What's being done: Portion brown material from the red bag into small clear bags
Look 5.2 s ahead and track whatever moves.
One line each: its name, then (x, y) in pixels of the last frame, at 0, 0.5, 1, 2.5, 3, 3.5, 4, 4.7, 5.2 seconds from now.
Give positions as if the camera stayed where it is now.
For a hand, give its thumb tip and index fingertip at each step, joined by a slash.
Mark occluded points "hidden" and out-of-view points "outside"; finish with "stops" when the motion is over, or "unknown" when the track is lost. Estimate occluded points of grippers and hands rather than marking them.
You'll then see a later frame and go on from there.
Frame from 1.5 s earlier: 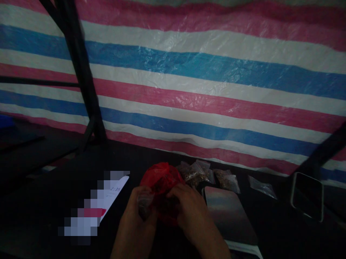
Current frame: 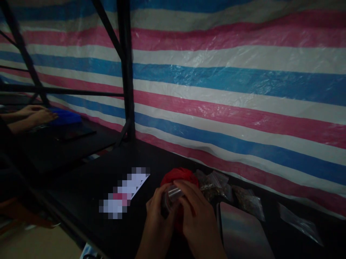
small clear bag of brown material: (168, 202) (166, 194) (160, 192) hidden (173, 201) (179, 189) (186, 191) (240, 233) (239, 220)
small clear plastic scoop cup: (175, 193) (186, 184) hidden (195, 180) (194, 183) hidden hidden (186, 204) (188, 215)
left hand: (177, 196)/(172, 187) (172, 192)/(169, 182) (165, 197)/(152, 177) (182, 217)/(191, 215) (181, 208)/(189, 193) (180, 185)/(182, 183) (182, 183)/(188, 189) (176, 181)/(174, 175) (171, 187)/(173, 181)
right hand: (186, 200)/(170, 183) (192, 192)/(185, 181) (194, 205)/(179, 191) (202, 187)/(196, 177) (201, 189)/(193, 181) (191, 194)/(186, 181) (190, 186)/(189, 191) (245, 207)/(246, 214) (194, 242)/(189, 211)

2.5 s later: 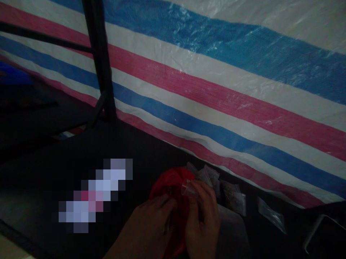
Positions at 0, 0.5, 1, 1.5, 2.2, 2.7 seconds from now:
small clear bag of brown material: hidden (158, 214) (167, 197) (176, 202) (227, 238) (230, 233)
small clear plastic scoop cup: (189, 189) (187, 192) hidden hidden (174, 211) (174, 221)
left hand: (167, 222)/(177, 217) (167, 220)/(178, 201) (168, 189)/(170, 185) (171, 190)/(178, 194) (164, 184)/(162, 173) (157, 188)/(160, 178)
right hand: (195, 194)/(189, 183) (193, 197)/(185, 187) (181, 201)/(176, 186) (180, 195)/(179, 199) (236, 213)/(234, 216) (179, 251)/(176, 219)

